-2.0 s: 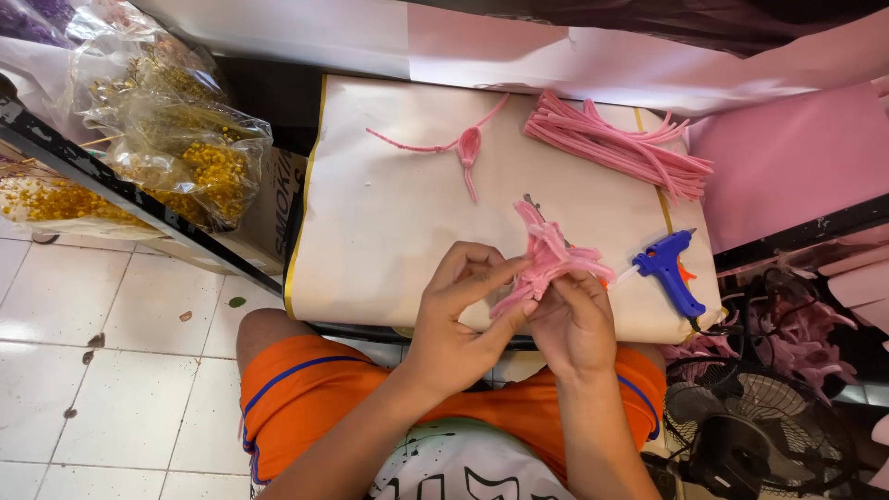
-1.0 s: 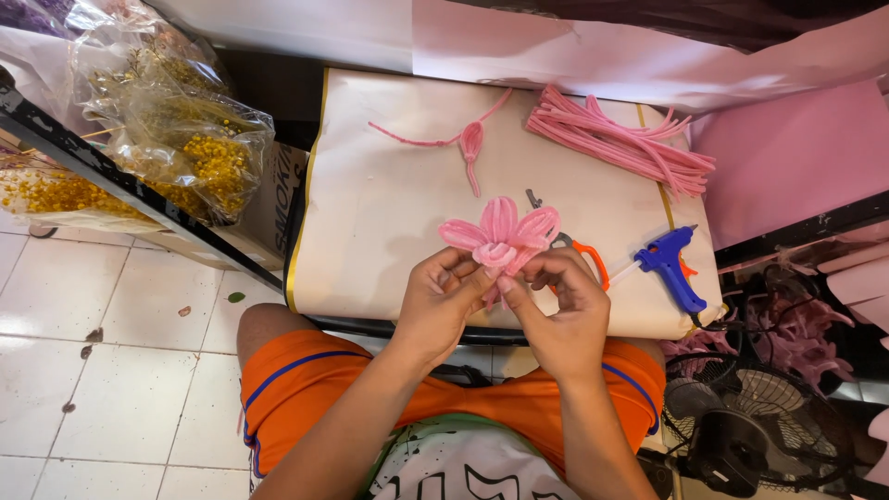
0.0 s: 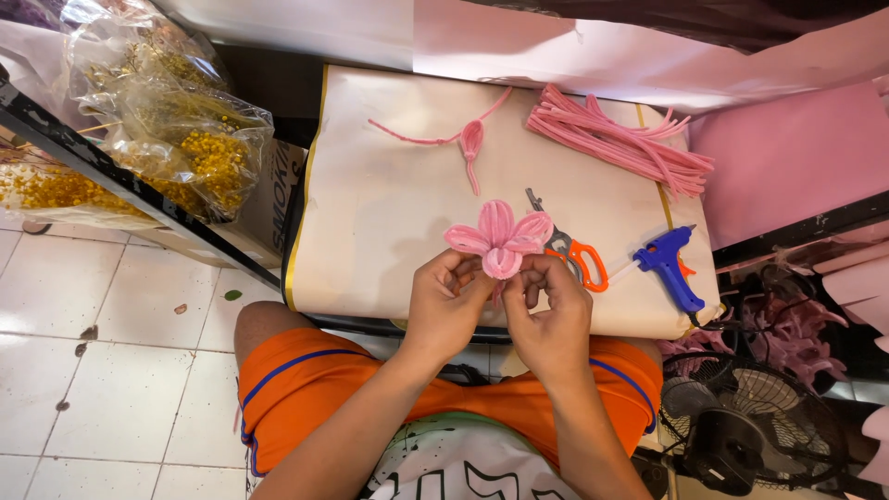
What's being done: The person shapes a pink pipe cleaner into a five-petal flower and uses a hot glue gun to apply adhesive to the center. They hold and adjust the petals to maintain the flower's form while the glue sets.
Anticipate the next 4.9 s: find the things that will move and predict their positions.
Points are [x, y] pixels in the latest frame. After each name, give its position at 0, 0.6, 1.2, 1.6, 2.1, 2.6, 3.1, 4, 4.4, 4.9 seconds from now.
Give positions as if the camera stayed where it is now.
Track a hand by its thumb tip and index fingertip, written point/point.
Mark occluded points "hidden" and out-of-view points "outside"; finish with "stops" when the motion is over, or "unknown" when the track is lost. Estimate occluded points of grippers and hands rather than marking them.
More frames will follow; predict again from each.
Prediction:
pink pipe cleaner flower: [499, 244] [499, 245] [503, 249] [498, 251] [494, 250] [486, 256] [488, 265] [499, 256] [504, 252] [504, 249]
left hand: [501, 266]/[498, 248] [505, 262]/[502, 245] [507, 270]/[506, 253] [507, 274]/[508, 256] [508, 265]/[515, 267] [500, 277]/[503, 253] [505, 299]/[496, 287] [484, 275]/[503, 272] [486, 277]/[505, 282] [495, 271]/[508, 265]

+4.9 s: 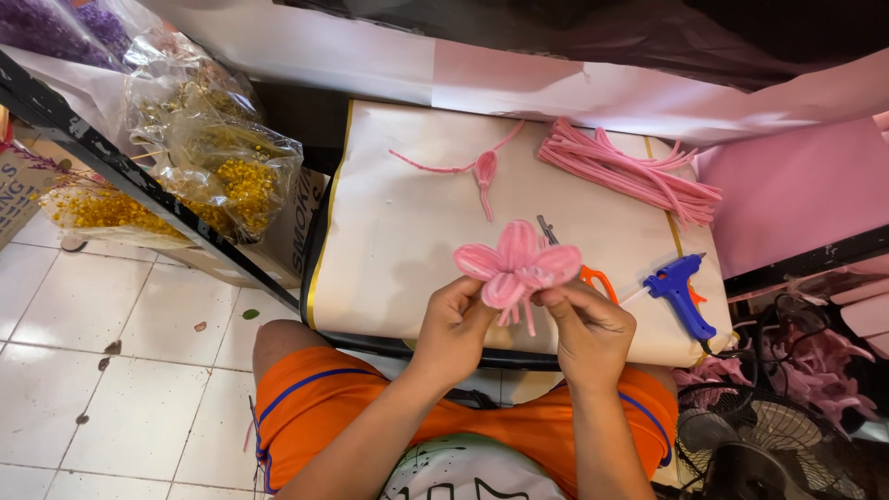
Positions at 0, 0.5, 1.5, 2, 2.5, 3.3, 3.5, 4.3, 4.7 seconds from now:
pink pipe cleaner flower: [517, 268] [461, 251] [506, 291] [506, 287] [514, 282] [526, 287] [519, 283] [521, 290] [514, 281]
left hand: [508, 289]/[520, 284] [458, 275]/[471, 267] [501, 311]/[505, 317] [501, 301]/[506, 306] [502, 292]/[499, 281] [522, 307]/[517, 283] [508, 295]/[508, 275] [515, 305]/[510, 280] [508, 297]/[506, 276]
right hand: [543, 291]/[544, 288] [528, 318]/[540, 254] [524, 309]/[538, 299] [525, 297]/[538, 293] [521, 295]/[539, 280] [531, 299]/[547, 295] [539, 296]/[552, 279] [548, 303]/[539, 302] [546, 292]/[575, 289]

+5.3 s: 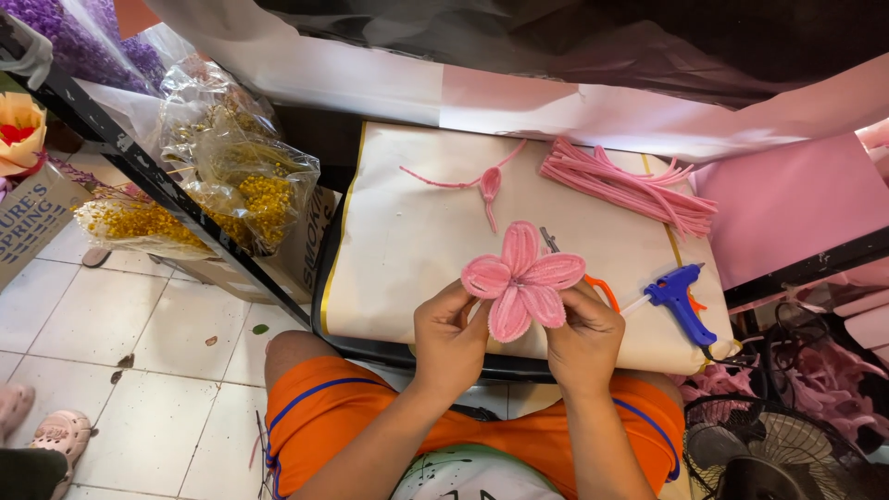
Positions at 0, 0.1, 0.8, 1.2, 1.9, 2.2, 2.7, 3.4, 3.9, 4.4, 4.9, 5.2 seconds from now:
pink pipe cleaner flower: [518, 281] [521, 283] [523, 283] [518, 280] [519, 282] [523, 287] [521, 286] [526, 286] [526, 280] [560, 278] [554, 278] [550, 277]
left hand: [503, 295]/[503, 275] [508, 297]/[510, 276] [511, 297]/[512, 276] [511, 298]/[507, 268] [508, 304]/[515, 296] [509, 303]/[513, 293] [510, 298]/[514, 284] [513, 294]/[522, 277] [508, 294]/[514, 271] [439, 438]/[445, 445] [448, 457]/[466, 450] [456, 472]/[458, 459]
right hand: [526, 293]/[535, 290] [527, 290]/[535, 286] [532, 300]/[545, 287] [531, 291]/[539, 289] [539, 303]/[537, 290] [545, 299]/[565, 275] [530, 300]/[540, 286] [534, 298]/[543, 284] [534, 297]/[546, 284] [572, 298]/[583, 290] [566, 297]/[576, 289] [561, 296]/[572, 287]

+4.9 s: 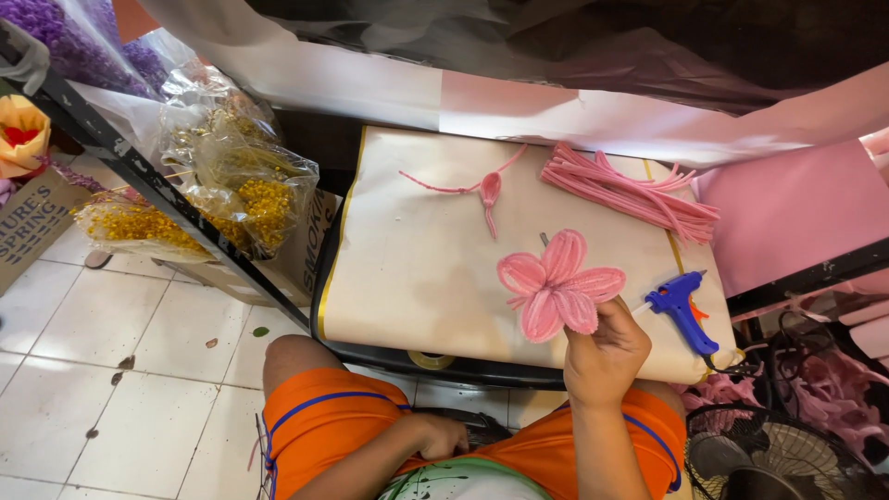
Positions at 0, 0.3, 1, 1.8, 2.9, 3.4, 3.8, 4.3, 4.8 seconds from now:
pink pipe cleaner flower: [553, 286] [548, 285] [547, 285] [555, 296] [547, 301] [540, 300] [539, 301] [541, 300] [546, 294]
left hand: [446, 463]/[464, 456] [454, 479]/[456, 466] [462, 457]/[465, 452] [516, 326]/[521, 296] [537, 312]/[534, 292] [542, 321]/[527, 293] [536, 323]/[524, 294] [534, 320]/[524, 289] [531, 315]/[526, 284]
right hand: [564, 305]/[575, 297] [560, 304]/[571, 295] [557, 302]/[566, 299] [571, 317]/[582, 299] [553, 320]/[573, 296] [561, 336]/[612, 320] [567, 328]/[608, 328] [560, 324]/[574, 315] [557, 319]/[574, 300]

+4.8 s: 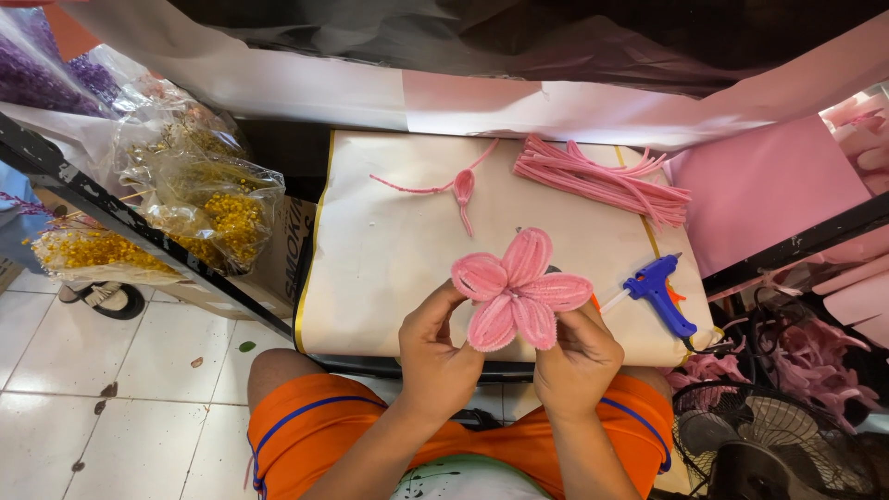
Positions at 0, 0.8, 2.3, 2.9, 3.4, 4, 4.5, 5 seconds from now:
pink pipe cleaner flower: [515, 290] [524, 299] [513, 296] [517, 299] [518, 306] [525, 309] [529, 311] [529, 314]
left hand: [501, 313]/[493, 282] [502, 312]/[504, 296] [499, 309]/[493, 294] [499, 312]/[499, 301] [498, 316]/[500, 304] [503, 319]/[504, 305] stops
right hand: [529, 314]/[544, 294] [532, 315]/[550, 292] [543, 317]/[557, 298] [534, 314]/[546, 302] [530, 322]/[552, 310] stops

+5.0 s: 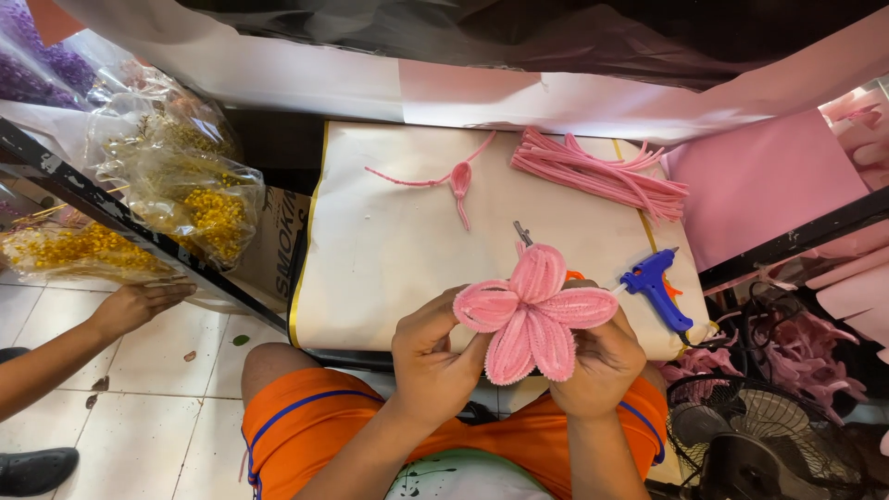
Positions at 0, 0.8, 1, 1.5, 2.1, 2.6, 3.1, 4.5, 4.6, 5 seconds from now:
pink pipe cleaner flower: [529, 310] [533, 308] [532, 308] [506, 286] [526, 275] [514, 266] [516, 267] [509, 283] [509, 282] [522, 296]
left hand: [507, 316]/[508, 300] [502, 318]/[509, 303] [501, 315]/[511, 303] [497, 304]/[493, 287] [537, 345]/[502, 280] [502, 310]/[504, 293] [502, 309]/[512, 295] [507, 335]/[507, 306] [500, 331]/[503, 308] [509, 350]/[511, 322]
right hand: [530, 323]/[550, 306] [531, 317]/[544, 311] [536, 315]/[544, 306] [522, 321]/[536, 306] [551, 310]/[546, 301] [564, 301]/[542, 296] [556, 304]/[539, 305] [529, 334]/[546, 292] [528, 324]/[544, 293] [541, 315]/[568, 292]

